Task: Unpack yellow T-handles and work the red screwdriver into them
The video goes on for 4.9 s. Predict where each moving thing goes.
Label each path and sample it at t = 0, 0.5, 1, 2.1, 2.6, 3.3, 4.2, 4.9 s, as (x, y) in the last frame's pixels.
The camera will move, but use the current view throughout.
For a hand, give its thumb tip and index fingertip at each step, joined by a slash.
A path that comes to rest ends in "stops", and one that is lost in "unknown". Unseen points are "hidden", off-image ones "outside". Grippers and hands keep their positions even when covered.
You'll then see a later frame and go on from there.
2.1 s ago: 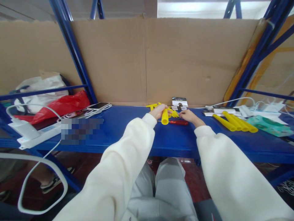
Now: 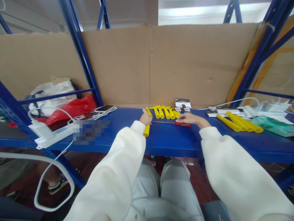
red-handled screwdriver: (178, 124) (176, 118) (175, 114) (176, 114) (176, 114) (177, 113) (177, 115) (177, 115)
right hand: (177, 120)/(178, 121) (176, 120)/(178, 119) (176, 117)/(178, 116) (177, 117)/(178, 115) (179, 115)/(179, 113) (181, 113)/(180, 111) (179, 117)/(179, 118) (179, 118)/(180, 118)

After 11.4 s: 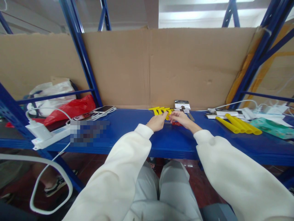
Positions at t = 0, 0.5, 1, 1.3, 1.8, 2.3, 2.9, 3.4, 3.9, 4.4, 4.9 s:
yellow plastic T-handle: (161, 118) (160, 117) (159, 117) (159, 116) (158, 116) (158, 116) (164, 119) (169, 117) (174, 116) (154, 113) (155, 115)
left hand: (162, 121)/(167, 116) (162, 119)/(165, 113) (161, 119)/(164, 111) (161, 119)/(164, 111) (161, 119)/(164, 111) (161, 119)/(164, 111) (169, 112)/(170, 106) unknown
right hand: (166, 117)/(170, 117) (167, 115)/(170, 117) (189, 119)/(187, 119) (190, 119)/(187, 119) (188, 120)/(187, 123) (189, 119)/(183, 120) (190, 115)/(186, 114) (195, 114)/(192, 114) (188, 117)/(184, 117) (180, 119)/(179, 121) (181, 118)/(180, 121)

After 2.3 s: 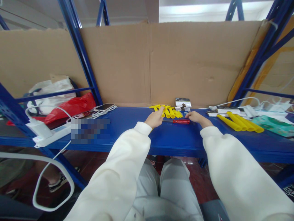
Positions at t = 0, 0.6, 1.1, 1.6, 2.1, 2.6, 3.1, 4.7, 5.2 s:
yellow plastic T-handle: (159, 114) (164, 116) (169, 115) (174, 114) (154, 111) stops
left hand: (162, 117)/(164, 109) (170, 110)/(170, 103) unknown
right hand: (189, 117)/(184, 118) (191, 113)/(187, 112) (195, 112)/(193, 112) (189, 114)/(185, 115) (181, 117)/(180, 119) (182, 116)/(180, 119) (181, 118)/(182, 121) (182, 114)/(182, 116) (192, 116)/(189, 116)

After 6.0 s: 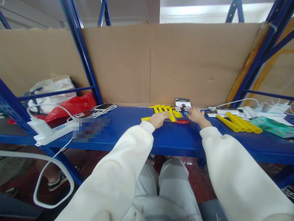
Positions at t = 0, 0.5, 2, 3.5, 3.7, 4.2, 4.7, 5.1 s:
thin metal blade: hidden hidden (171, 108) (191, 114) stops
right hand: (187, 114)/(184, 111) (175, 113)/(171, 115) (175, 113)/(173, 116) (192, 112)/(192, 113) (193, 112)/(193, 114) (192, 114)/(194, 116) stops

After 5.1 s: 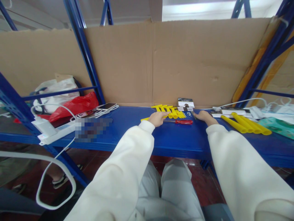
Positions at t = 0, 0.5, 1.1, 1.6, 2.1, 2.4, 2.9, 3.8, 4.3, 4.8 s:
yellow plastic T-handle: (156, 117) (156, 117) (157, 117) (159, 117) (162, 115) (158, 117) (159, 116) (169, 111) (174, 109) (152, 110)
left hand: (164, 118)/(170, 113) (164, 118)/(170, 113) (164, 119)/(171, 114) (165, 119)/(173, 115) (164, 118)/(170, 112) (163, 117)/(170, 111) (164, 117)/(170, 111) (165, 117)/(167, 108) (166, 115)/(169, 107) (155, 111)/(153, 109)
right hand: (193, 115)/(197, 116) (193, 117)/(196, 116) (192, 117)/(197, 117) (175, 116)/(168, 112) (176, 112)/(174, 114) (180, 112)/(182, 107) (179, 109)/(180, 108) (179, 105)/(177, 104) unknown

